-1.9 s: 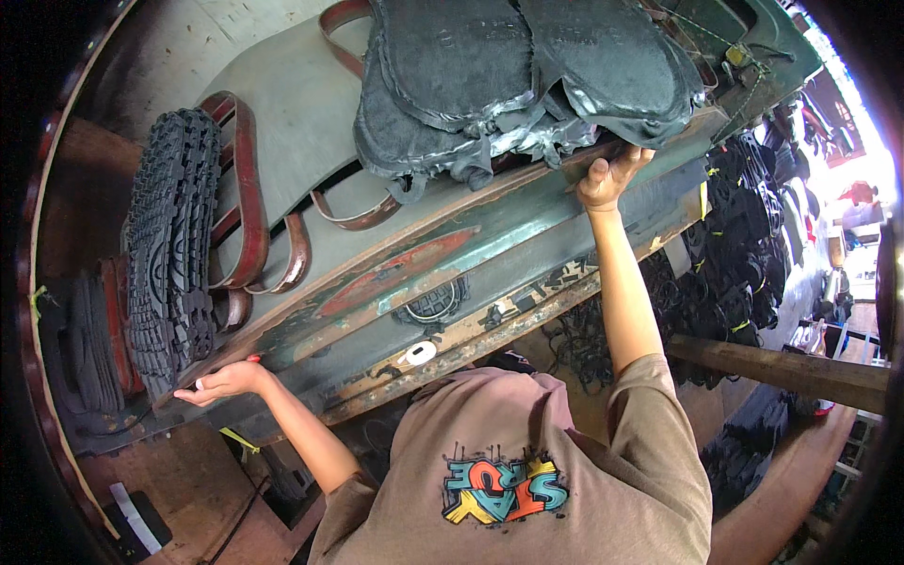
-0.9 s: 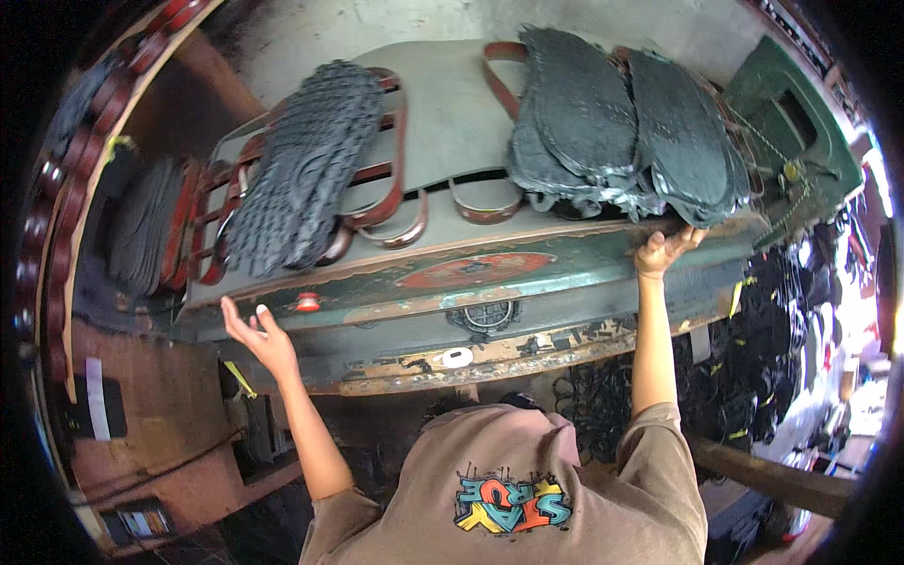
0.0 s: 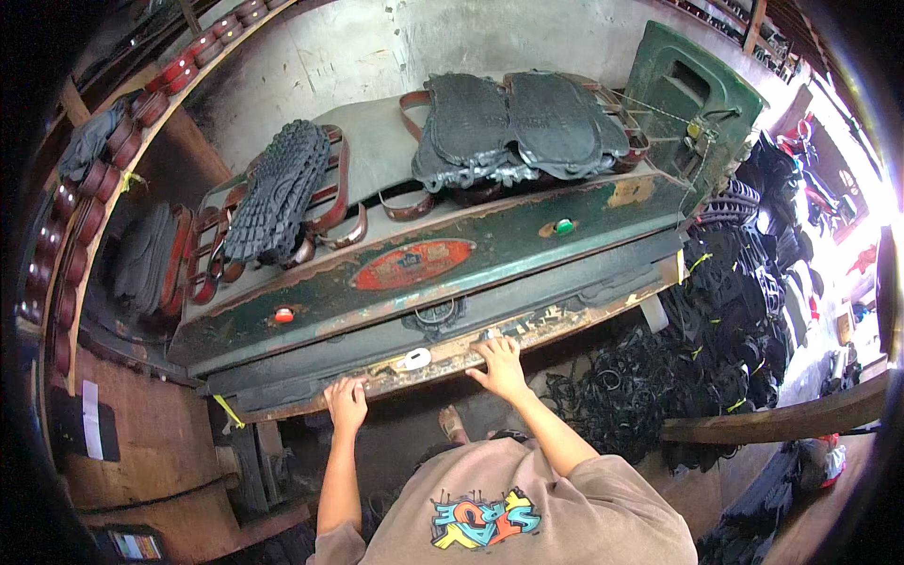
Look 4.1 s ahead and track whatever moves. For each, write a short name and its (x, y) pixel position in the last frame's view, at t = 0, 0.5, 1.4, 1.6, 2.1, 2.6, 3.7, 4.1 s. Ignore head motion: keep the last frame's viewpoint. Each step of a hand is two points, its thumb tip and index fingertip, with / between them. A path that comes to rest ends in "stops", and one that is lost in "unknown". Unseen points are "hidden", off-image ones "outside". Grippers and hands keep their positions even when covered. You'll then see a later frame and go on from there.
sole-shaped metal cutting die: (438, 312) (438, 312) (447, 344) (450, 355) (551, 362) (596, 342) (584, 353) (584, 353)
sliding press table with gray cutting mat: (452, 335) (455, 326) (478, 359) (481, 369) stops
black treaded rubber sole: hidden hidden (456, 355) (456, 355) (462, 378) (453, 381) (371, 384) (216, 377)
black rubber offcut loop: hidden hidden hidden hidden (426, 364) (421, 400) (437, 394) (484, 451)
left hand: (359, 386)/(361, 383) (361, 384)/(361, 381) (412, 419)/(405, 420) (433, 398)/(422, 389) (429, 394)/(429, 392) (463, 412)/(428, 383) (389, 445)/(350, 408) (219, 471)/(179, 394)
right hand: (469, 373)/(473, 348) (473, 372)/(477, 351) (454, 419)/(446, 379) (452, 422)/(453, 388) (567, 412)/(562, 388) (586, 394)/(595, 373) (468, 462)/(452, 430) (528, 480)/(532, 466)

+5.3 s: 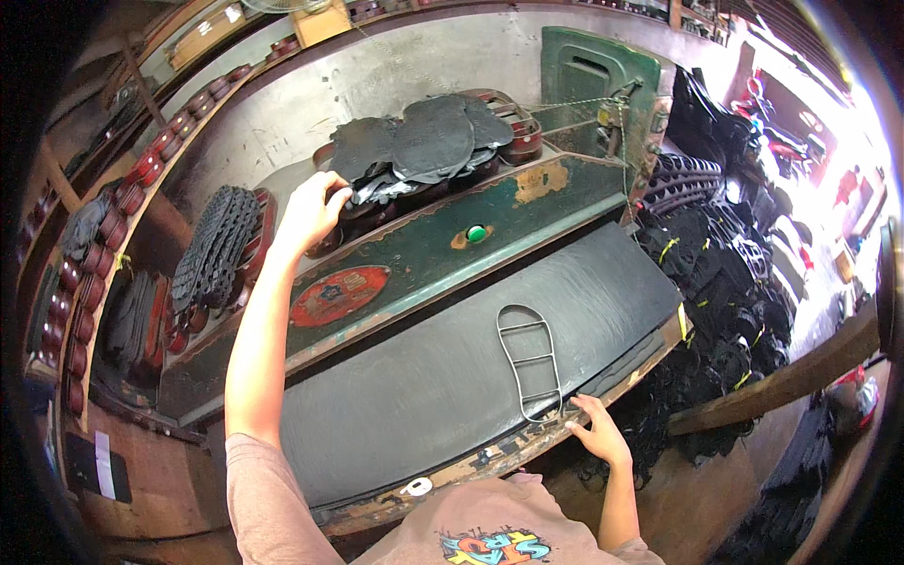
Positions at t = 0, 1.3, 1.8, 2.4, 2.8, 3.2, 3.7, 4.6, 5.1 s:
sole-shaped metal cutting die: (531, 363) (531, 363) (531, 363) (530, 369) (464, 400) (375, 417) (380, 422) stops
black treaded rubber sole: (364, 148) (283, 158) (361, 430) (375, 430) stops
untrimmed black rubber sole: (431, 138) (420, 96) (454, 401) (416, 411) (403, 413) (400, 404) stops
left hand: (350, 200)/(343, 187) (202, 134)/(209, 135) (289, 351)/(287, 347) (409, 490)/(387, 459) (401, 487)/(380, 458) (366, 473)/(346, 440) (380, 475)/(364, 441) stops
right hand: (568, 425)/(573, 397) (450, 18)/(461, 20) (403, 293)/(408, 281) (533, 420)/(520, 368) (463, 441)/(447, 396) (390, 449)/(362, 411) (414, 468)/(395, 416) (418, 476)/(400, 428) (414, 472)/(404, 437)

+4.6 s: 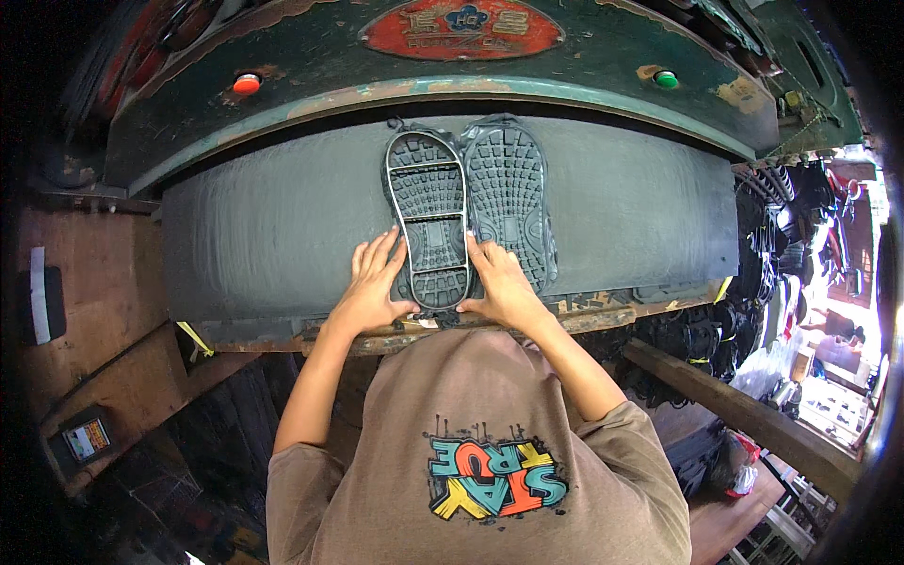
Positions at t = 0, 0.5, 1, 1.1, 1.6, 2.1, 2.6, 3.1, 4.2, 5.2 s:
sole-shaped metal cutting die: (429, 219) (432, 213) (431, 215) (429, 214) (432, 220) (432, 214) (441, 139) stops
left hand: (411, 305)/(404, 240) (412, 295)/(403, 236) (414, 301)/(408, 249) (411, 301)/(407, 251) (408, 304)/(407, 260) (409, 301)/(407, 253) (368, 260)/(367, 226) (189, 141)/(185, 113) (216, 19)/(200, 5) (199, 48)/(179, 35)
right hand: (465, 308)/(471, 233) (462, 302)/(475, 250) (472, 299)/(471, 233) (468, 298)/(466, 234) (466, 303)/(466, 240) (467, 298)/(466, 236) (517, 261)/(518, 209) (693, 95)/(727, 85) (692, 36)/(722, 32) (693, 44)/(726, 39)

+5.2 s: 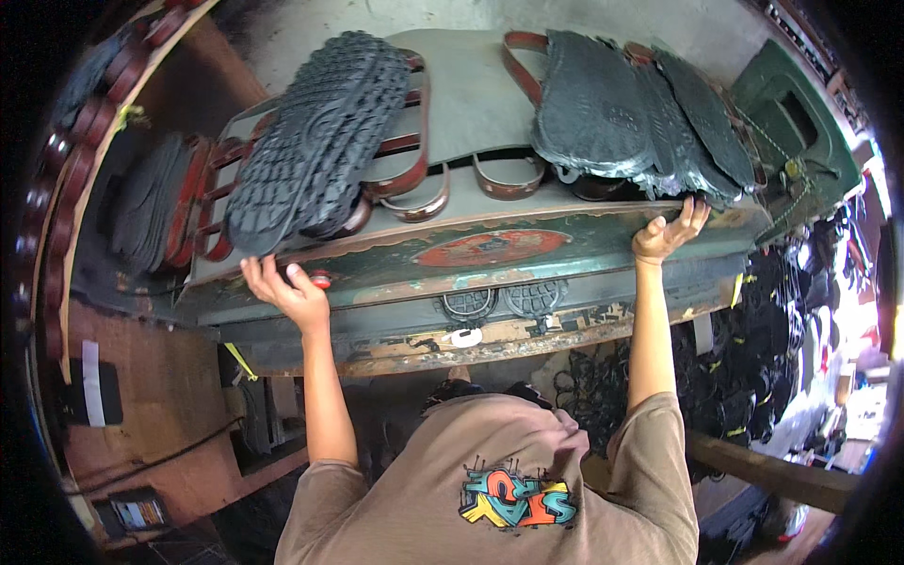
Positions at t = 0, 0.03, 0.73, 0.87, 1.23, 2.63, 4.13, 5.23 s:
sole-shaped metal cutting die: (469, 302) (469, 302) (469, 302) (469, 302) (469, 302) (484, 364) (670, 383) (658, 398)
sliding press table with gray cutting mat: (487, 322) (487, 322) (472, 305) (470, 304) (459, 292) (501, 350) stops
untrimmed black rubber sole: (535, 297) (535, 297) (535, 297) (535, 297) (535, 297) (535, 297) (555, 360) (484, 363)
black rubber offcut loop: hidden hidden hidden hidden hidden (450, 345) (499, 398) (561, 378)
left hand: (289, 266)/(267, 249) (290, 268)/(267, 252) (388, 397)/(387, 388) (390, 396)/(389, 388) (390, 390)/(389, 384) (462, 407)/(452, 388) (589, 427)/(599, 415) (484, 426)/(469, 420)
right hand: (659, 214)/(689, 193) (659, 216)/(689, 194) (559, 374)/(564, 359) (555, 370)/(562, 360) (553, 362)/(563, 349) (483, 440)/(487, 401) (630, 412)/(657, 390) (584, 378)/(586, 365)

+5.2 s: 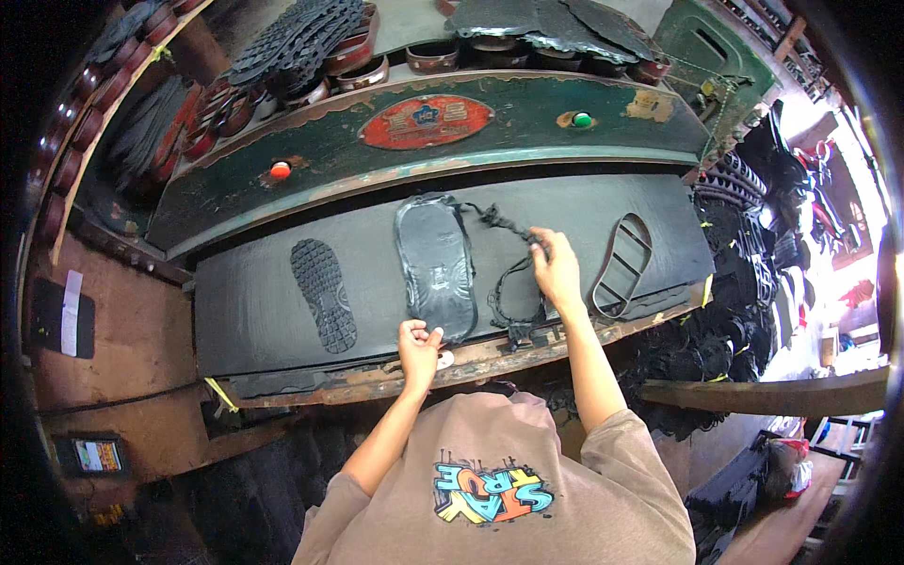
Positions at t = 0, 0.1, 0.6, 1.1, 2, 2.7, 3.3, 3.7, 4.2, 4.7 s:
sole-shaped metal cutting die: (621, 266) (621, 266) (619, 267) (557, 262) (439, 265) (439, 269) stops
left hand: (440, 329)/(423, 323) (442, 327)/(425, 323) (415, 338)/(401, 328) (451, 340)/(430, 320) (428, 334)/(417, 291) stops
right hand: (536, 249)/(536, 235) (525, 267)/(526, 256) (611, 301)/(625, 254) (557, 306)/(557, 249) (479, 297)/(473, 240) (472, 324)/(465, 268) (468, 332)/(465, 273) stops

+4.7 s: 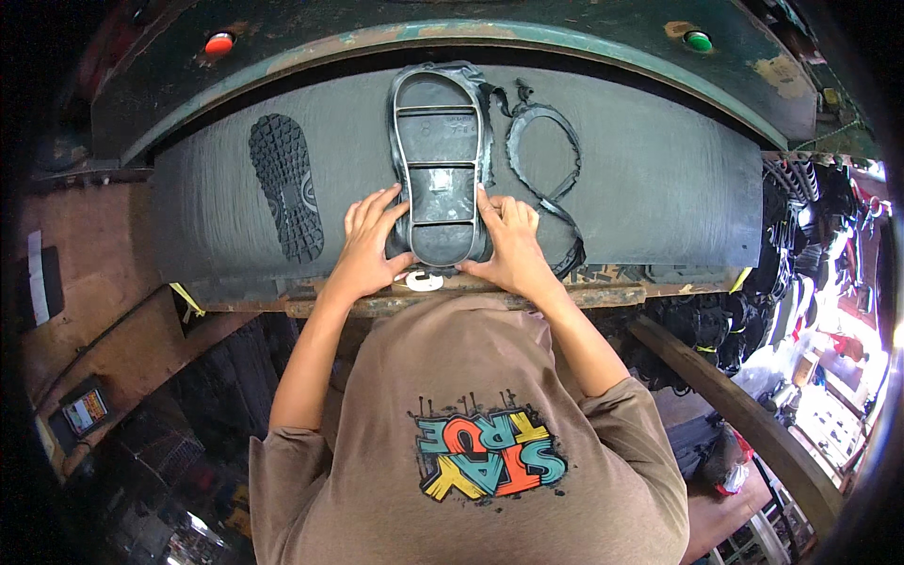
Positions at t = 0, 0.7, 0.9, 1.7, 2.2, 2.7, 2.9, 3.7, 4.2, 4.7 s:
sole-shaped metal cutting die: (439, 167) (435, 169) (441, 57) stops
sliding press table with gray cutting mat: (455, 177) (455, 177) (455, 177) (455, 177) (455, 177) (455, 177) (455, 177) (454, 97) (456, 90) (458, 78)
left hand: (411, 259)/(405, 205) (408, 255)/(404, 194) (297, 87)/(301, 69) unknown
right hand: (465, 267)/(480, 186) (473, 259)/(482, 180) (579, 83)/(603, 30) outside/(763, 2) outside/(760, 3) outside/(755, 1) outside/(761, 6) (539, 138)/(570, 109) (540, 132)/(569, 105) (543, 106)/(566, 102)

